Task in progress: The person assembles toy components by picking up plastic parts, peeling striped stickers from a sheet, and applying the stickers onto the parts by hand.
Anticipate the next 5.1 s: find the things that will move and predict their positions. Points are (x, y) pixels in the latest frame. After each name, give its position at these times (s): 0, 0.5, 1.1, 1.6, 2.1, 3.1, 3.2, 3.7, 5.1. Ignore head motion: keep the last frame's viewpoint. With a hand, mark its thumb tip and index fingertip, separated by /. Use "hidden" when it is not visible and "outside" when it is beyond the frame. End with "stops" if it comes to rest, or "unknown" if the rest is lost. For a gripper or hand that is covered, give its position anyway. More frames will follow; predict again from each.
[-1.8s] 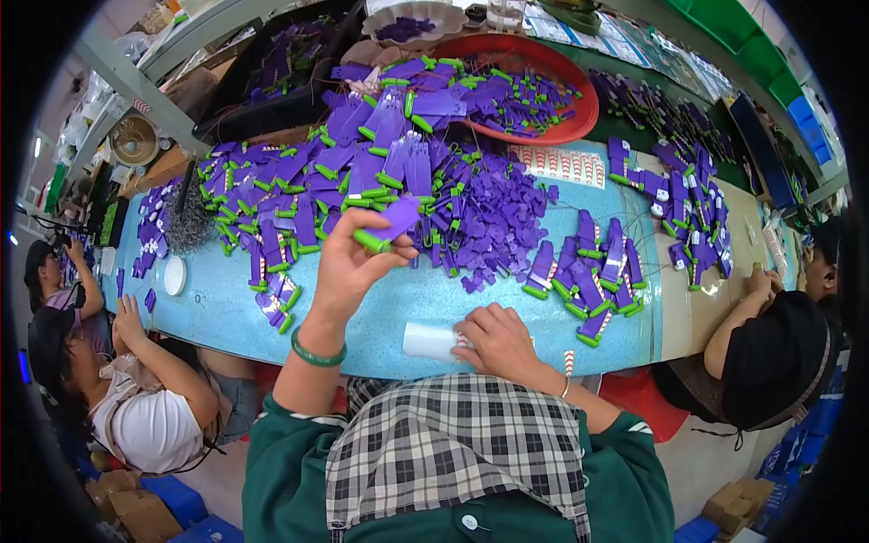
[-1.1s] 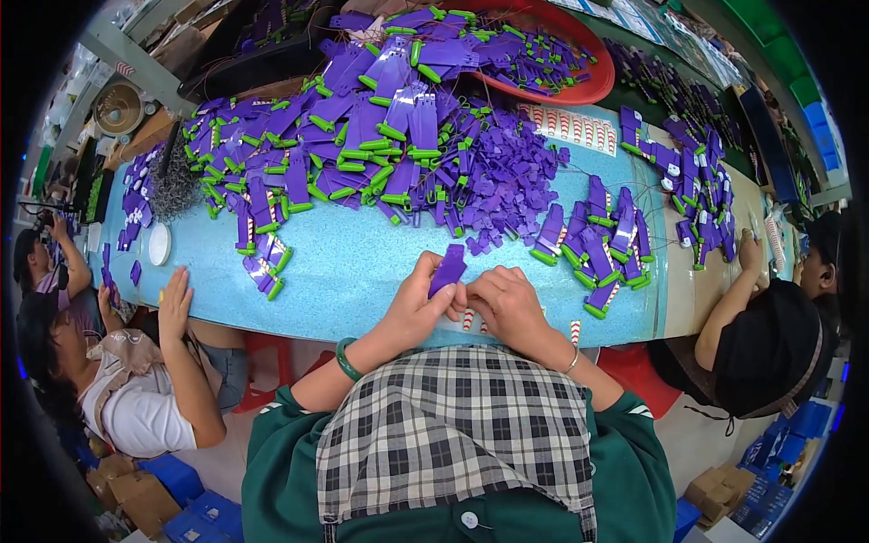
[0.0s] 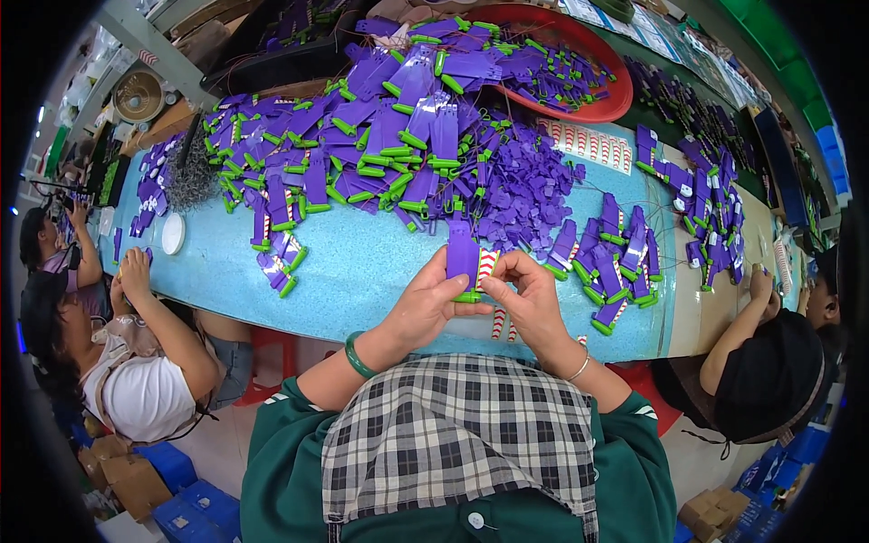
purple toy knife body with green end: (463, 261) (463, 264) (472, 275) (479, 300) (461, 283) (484, 301) (485, 298) (518, 261) (464, 311)
red and white striped sticker: (486, 267) (484, 272) (491, 286) (471, 298) (478, 276) (496, 294) (499, 292) (533, 262) hidden
left hand: (466, 273)/(474, 248) (467, 287)/(479, 254) (484, 298)/(493, 272) (480, 279)/(486, 317) (466, 286)/(462, 274) (470, 307)/(471, 303) (474, 303)/(472, 298) (456, 226)/(444, 215) (476, 321)/(471, 314)
right hand: (483, 281)/(489, 279) (480, 287)/(488, 284) (491, 287)/(505, 294) (460, 316)/(466, 275) (504, 265)/(488, 248) (502, 309)/(503, 319) (504, 299)/(505, 296) (521, 276)/(519, 259) (491, 313)/(497, 305)

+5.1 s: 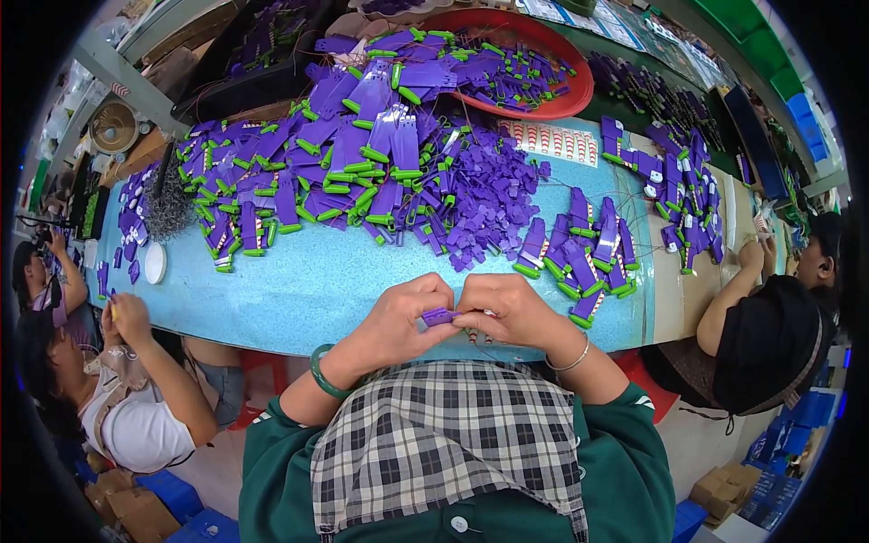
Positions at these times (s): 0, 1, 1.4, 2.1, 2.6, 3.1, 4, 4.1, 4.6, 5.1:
purple toy knife body with green end: (437, 318) (428, 278) (450, 293) (527, 294) hidden hidden hidden hidden hidden hidden
purple toy knife body with green end: (386, 201) (386, 201) (386, 201) (386, 201) (386, 201) (397, 228) (421, 280) (425, 282) (426, 274) (430, 274)
strip of striped stickers: (468, 338) (468, 338) (468, 338) (468, 338) (437, 320) (428, 327) (454, 321) stops
red and white striped sticker: (471, 326) (471, 326) (471, 326) (471, 326) (471, 326) (458, 324) (445, 279) stops
left hand: (450, 326)/(444, 320) (453, 280)/(447, 270) (463, 303)/(458, 298) (448, 259)/(431, 241) (380, 225)/(376, 213) (373, 227)/(370, 215) (446, 296)/(450, 294) (443, 291)/(452, 288) (436, 281)/(445, 258) (437, 288)/(446, 257)
right hand: (464, 317)/(469, 308) (467, 272)/(466, 281) (464, 285)/(473, 286) (538, 255)/(539, 255) (473, 326)/(474, 305) (462, 321)/(462, 311) (463, 293)/(462, 269) (458, 294)/(458, 279) (452, 292)/(457, 289) (450, 293)/(459, 290)

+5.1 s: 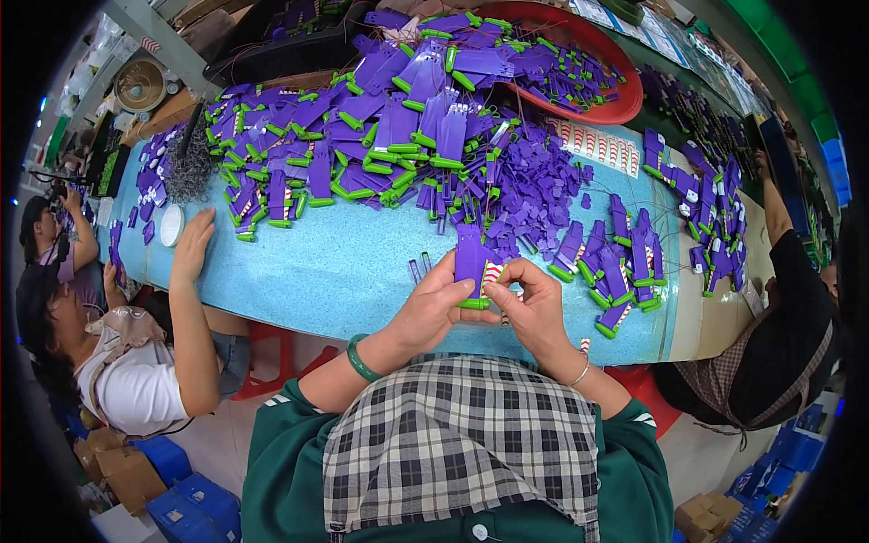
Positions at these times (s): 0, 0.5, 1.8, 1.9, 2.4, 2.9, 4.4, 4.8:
purple toy knife body with green end: (470, 266) (472, 273) (495, 315) (495, 309) (490, 304) (490, 314) (506, 291) (477, 299)
red and white striped sticker: (492, 276) (492, 283) (483, 317) (503, 320) (502, 311) (502, 303) hidden (490, 295)
small purple rod with green tip: hidden hidden hidden hidden hidden hidden (478, 276) (502, 300)
left hand: (474, 281)/(485, 250) (487, 299)/(494, 270) (501, 307)/(498, 342) (493, 303)/(491, 310) (472, 318)/(471, 322) (468, 323)/(474, 323) (473, 285)/(475, 269) (490, 311)/(489, 297)
right hand: (485, 288)/(494, 286) (489, 291)/(501, 292) (496, 296)/(484, 306) (516, 279)/(490, 267) (489, 282)/(493, 292) (493, 326)/(496, 352) (520, 306)/(518, 280) (499, 327)/(495, 300)

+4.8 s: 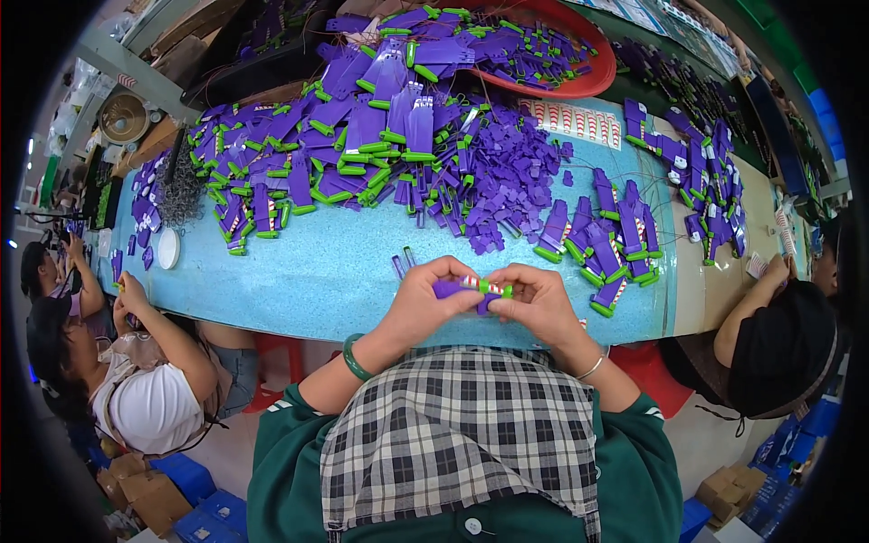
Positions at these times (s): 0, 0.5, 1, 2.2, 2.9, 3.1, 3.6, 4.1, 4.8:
purple toy knife body with green end: (459, 289) (463, 307) (357, 243) (482, 295) hidden hidden hidden hidden hidden
purple toy knife body with green end: (420, 129) (420, 129) (420, 129) (420, 129) (428, 109) (402, 111) (461, 270) (465, 267) (459, 263)
strip of striped stickers: (398, 295) (398, 295) (398, 295) (398, 295) (398, 295) (457, 304) (469, 298) (468, 298) (410, 293)
red and white striped sticker: (470, 284) (427, 265) (374, 242) hidden hidden hidden hidden hidden hidden
red and white striped sticker: (493, 296) (493, 296) (493, 296) (493, 296) (493, 296) (493, 296) (493, 293) (494, 299) (486, 261)
left hand: (476, 300)/(475, 286) (466, 321)/(461, 310) (363, 233)/(371, 224) (493, 299)/(488, 302) (424, 149)/(418, 131) (407, 152)/(407, 140) (467, 283)/(467, 268) (471, 281)/(480, 273) (480, 274)/(482, 278)
right hand: (488, 315)/(482, 289) (482, 313)/(488, 305) (507, 243)/(507, 230) (491, 283)/(501, 282) (551, 271)/(555, 246) (498, 297)/(495, 274) (494, 291)/(491, 277) (495, 289)/(498, 284) (490, 280)/(493, 261)

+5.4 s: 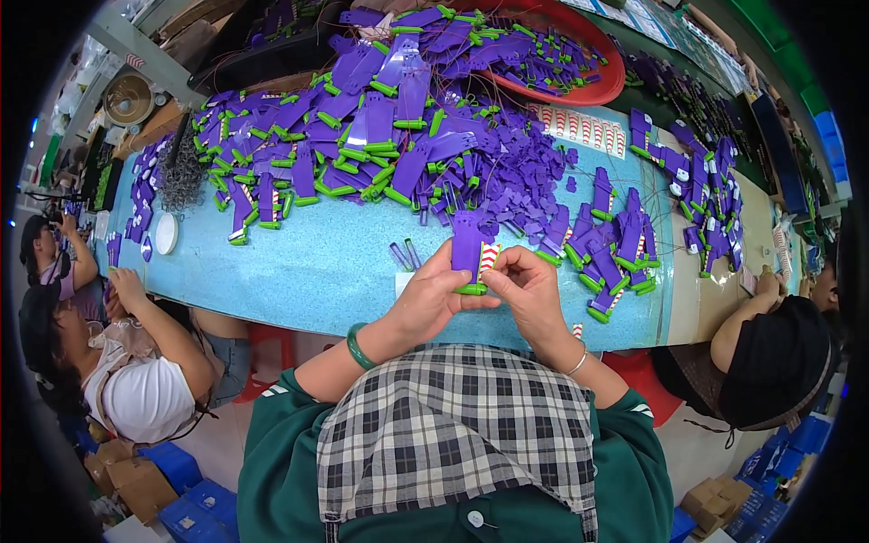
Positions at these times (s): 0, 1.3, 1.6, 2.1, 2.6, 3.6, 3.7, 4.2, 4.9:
purple toy knife body with green end: (467, 252) (481, 291) (485, 303) (481, 289) (491, 311) (513, 266) (511, 264) (471, 281) (488, 270)
red and white striped sticker: (487, 261) (474, 291) (474, 304) hidden hidden (526, 258) (525, 257) (489, 272) (486, 285)
small purple rod with green tip: hidden hidden hidden hidden hidden hidden (440, 207) (448, 226) (459, 255)
left hand: (469, 273)/(483, 239) (483, 271)/(494, 305) (490, 287)/(494, 324) (462, 294)/(470, 298) (471, 312)/(474, 310) (444, 228)/(450, 219) (448, 232)/(453, 221) (471, 290)/(478, 263) (456, 263)/(456, 246)
right hand: (484, 274)/(488, 270) (468, 301)/(470, 265) (493, 279)/(472, 282) (490, 266)/(489, 270) (489, 302)/(496, 327) (517, 279)/(509, 259) (516, 278)/(507, 255) (492, 290)/(481, 273) (511, 286)/(501, 264)

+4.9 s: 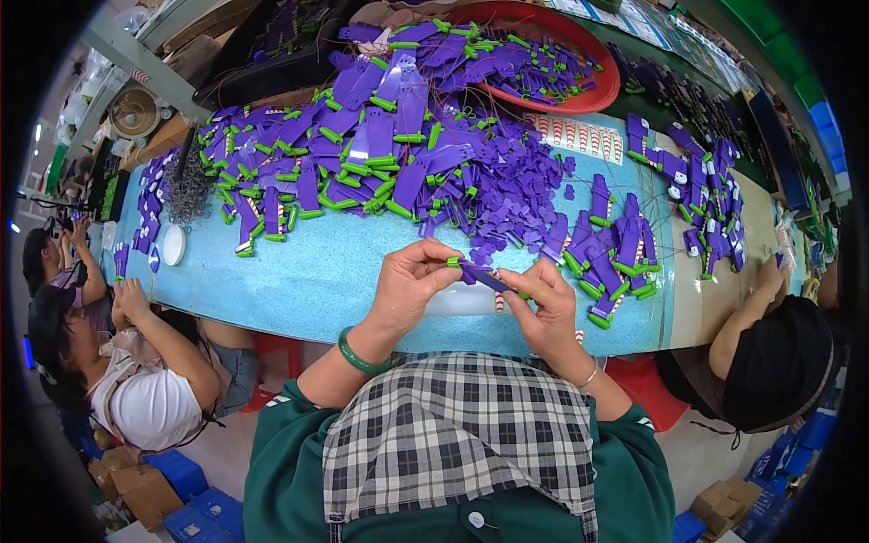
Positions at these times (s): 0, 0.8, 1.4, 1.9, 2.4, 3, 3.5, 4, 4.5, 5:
purple toy knife body with green end: (486, 278) (465, 303) (327, 235) (465, 265) (464, 268) (480, 294) (612, 267) hidden hidden hidden
purple toy knife body with green end: (407, 187) (407, 187) (407, 187) (407, 187) (407, 187) (407, 187) (411, 177) (410, 208) (470, 264) (466, 272)
strip of striped stickers: (464, 300) (464, 300) (464, 300) (464, 300) (464, 300) (464, 300) (464, 300) (449, 292) (446, 300) (441, 304)
red and white striped sticker: (485, 293) (482, 307) (343, 230) hidden hidden hidden (625, 269) hidden hidden hidden
small flat purple cap: hidden hidden hidden hidden (489, 261) (486, 290) hidden hidden hidden hidden
left hand: (457, 272)/(455, 256) (480, 318)/(476, 303) (330, 223)/(338, 213) (485, 269)/(483, 263) (478, 269)/(484, 267) (494, 301)/(488, 304) (442, 218)/(426, 198) (405, 222)/(406, 206) (470, 283)/(480, 272) (466, 290)/(476, 280)
right hand: (510, 294)/(499, 272) (491, 314)/(490, 297) (502, 252)/(496, 246) (496, 270)/(491, 264) (498, 268)/(494, 258) (491, 287)/(498, 284) (619, 231)/(620, 225) (500, 291)/(500, 276) (498, 289)/(503, 281) (495, 294)/(495, 282)

